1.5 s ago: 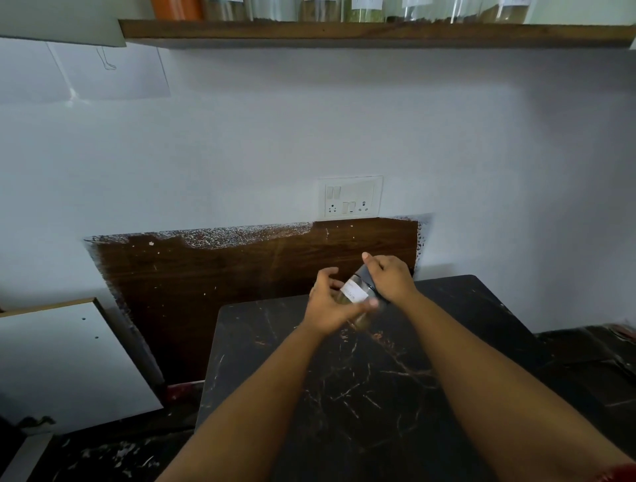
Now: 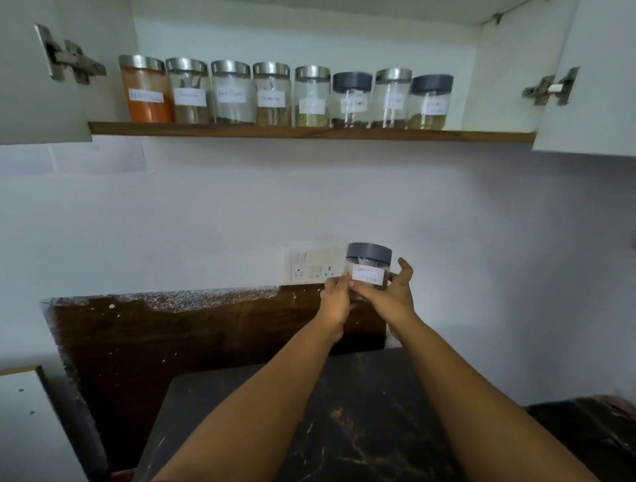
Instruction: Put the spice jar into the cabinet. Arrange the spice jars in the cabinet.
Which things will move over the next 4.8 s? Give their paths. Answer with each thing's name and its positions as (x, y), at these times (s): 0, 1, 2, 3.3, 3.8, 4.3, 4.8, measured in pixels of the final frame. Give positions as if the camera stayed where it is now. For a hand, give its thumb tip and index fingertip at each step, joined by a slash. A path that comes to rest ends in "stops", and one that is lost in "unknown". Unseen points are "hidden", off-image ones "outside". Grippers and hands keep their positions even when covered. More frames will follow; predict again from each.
grey-lidded garam masala jar: (368, 266) (469, 103) (474, 101) hidden hidden hidden hidden
steel-lidded brown spice jar: (189, 91) (189, 91) (189, 91) (184, 101) (208, 106) stops
left hand: (347, 273)/(352, 279) (412, 132)/(392, 122) (427, 142)/(393, 118) (118, 28)/(120, 9) (122, 61)/(136, 62) (130, 56)/(144, 65) (133, 59)/(144, 64)
right hand: (350, 283)/(392, 257) (459, 118)/(490, 105) (469, 108)/(502, 95) (157, 68)/(156, 36) (199, 68)/(197, 67) (190, 67)/(189, 66) (194, 78)/(192, 76)

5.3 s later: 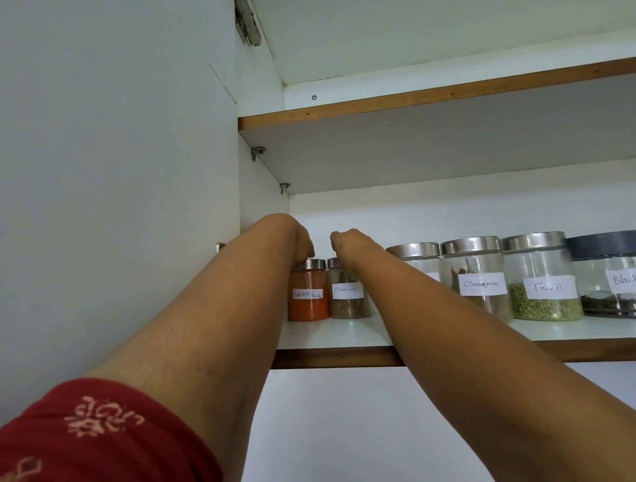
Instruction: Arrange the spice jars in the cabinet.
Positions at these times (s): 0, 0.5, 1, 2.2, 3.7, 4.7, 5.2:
steel-lidded black pepper jar: (418, 261) (418, 261) (420, 282) (397, 284) (400, 279) stops
steel-lidded cinnamon jar: (476, 275) (476, 275) (476, 275) (441, 282) (508, 279) stops
steel-lidded green fennel jar: (542, 277) (542, 277) (542, 277) (542, 277) (565, 274) (500, 279) (500, 279)
grey-lidded black pepper jar: (606, 274) (606, 274) (606, 274) (606, 274) outside (577, 275) (584, 274)
left hand: (288, 262)/(304, 253) (314, 223)/(329, 208) (429, 235)/(411, 229) (376, 256)/(399, 250) (546, 231)/(548, 202) (474, 251)/(488, 235) (467, 250)/(487, 232)
right hand: (346, 263)/(339, 244) (349, 234)/(340, 201) (453, 214)/(462, 215) (451, 245)/(428, 239) outside/(629, 203) (572, 253)/(542, 240) (557, 250)/(535, 240)

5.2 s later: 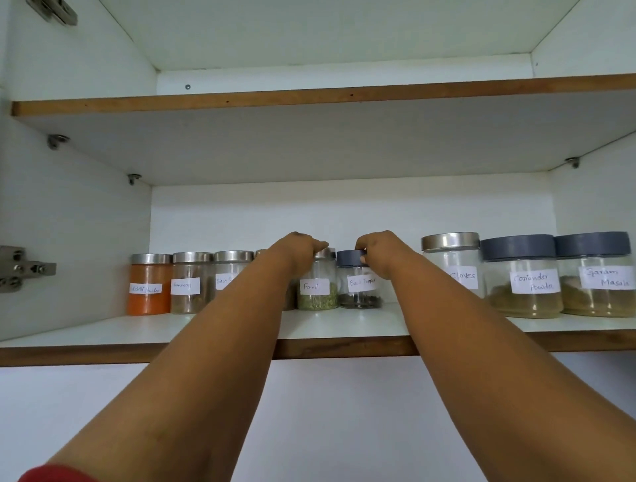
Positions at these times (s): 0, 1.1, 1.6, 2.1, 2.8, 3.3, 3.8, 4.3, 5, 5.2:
grey-lidded garam masala jar: (596, 275) (596, 275) (596, 275) (596, 275) (596, 275) (596, 275) (626, 270) (564, 273) (504, 277) (501, 276)
steel-lidded cloves jar: (455, 264) (455, 264) (453, 277) (422, 277) (414, 279) (412, 274) stops
grey-lidded coriander powder jar: (522, 276) (522, 276) (508, 277) (461, 276) (448, 277) (449, 271) stops
left hand: (296, 252)/(324, 236) (416, 195)/(417, 177) (457, 234)/(458, 229) (419, 242)/(428, 241) (399, 248)/(411, 238) (415, 245)/(422, 231) (535, 305)/(498, 317) (537, 303)/(499, 309) (540, 305)/(505, 317) (539, 304)/(504, 316)
right hand: (368, 256)/(360, 246) (486, 143)/(494, 148) (526, 243)/(504, 240) (468, 250)/(460, 249) (458, 251)/(443, 244) (481, 199)/(469, 186) (608, 233)/(591, 222) (572, 245)/(552, 236) (521, 253)/(501, 247) (516, 257)/(499, 245)

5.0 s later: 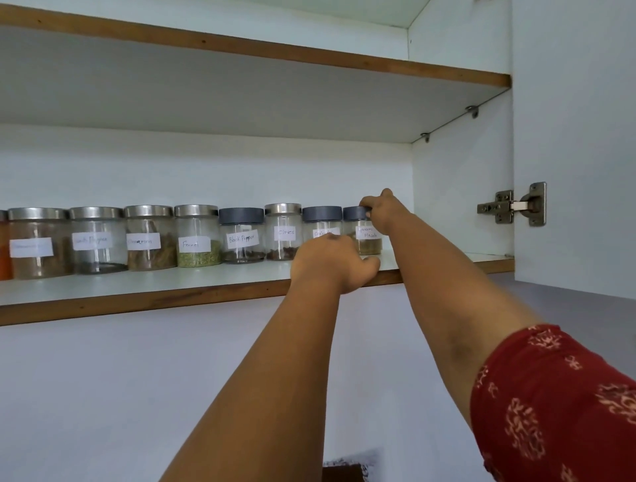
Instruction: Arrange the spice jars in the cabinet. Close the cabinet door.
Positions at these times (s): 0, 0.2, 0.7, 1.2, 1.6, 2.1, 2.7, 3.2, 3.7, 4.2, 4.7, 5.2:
wooden cabinet door with white scuff marks: (576, 144) (576, 144) (576, 144) (576, 144) (576, 144) (576, 144) outside hidden outside (433, 4) outside outside
left hand: (369, 252)/(348, 263) (369, 251)/(348, 262) (369, 252)/(346, 263) (370, 250)/(345, 263) (369, 284)/(356, 263) (361, 333)/(328, 282) unknown
right hand: (377, 212)/(365, 207) (373, 215)/(364, 205) (379, 211)/(363, 189) (375, 237)/(371, 219) (377, 268)/(376, 257) (400, 367)/(404, 315) unknown

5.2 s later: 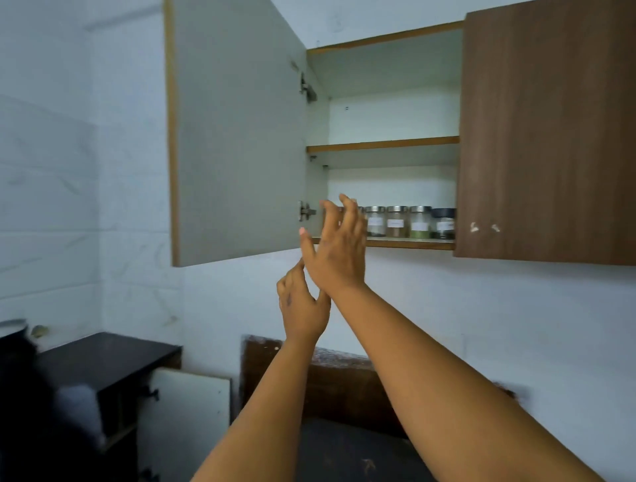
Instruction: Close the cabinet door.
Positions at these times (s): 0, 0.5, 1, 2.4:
plain wooden cabinet door: (241, 134) (251, 120) (339, 137) (374, 151)
left hand: (325, 280)/(308, 263) (183, 244)/(194, 240) (349, 269)/(331, 237) (436, 249)/(427, 229)
right hand: (304, 229)/(323, 205) (160, 238)/(211, 196) (347, 208)/(361, 186) (448, 237)/(472, 214)

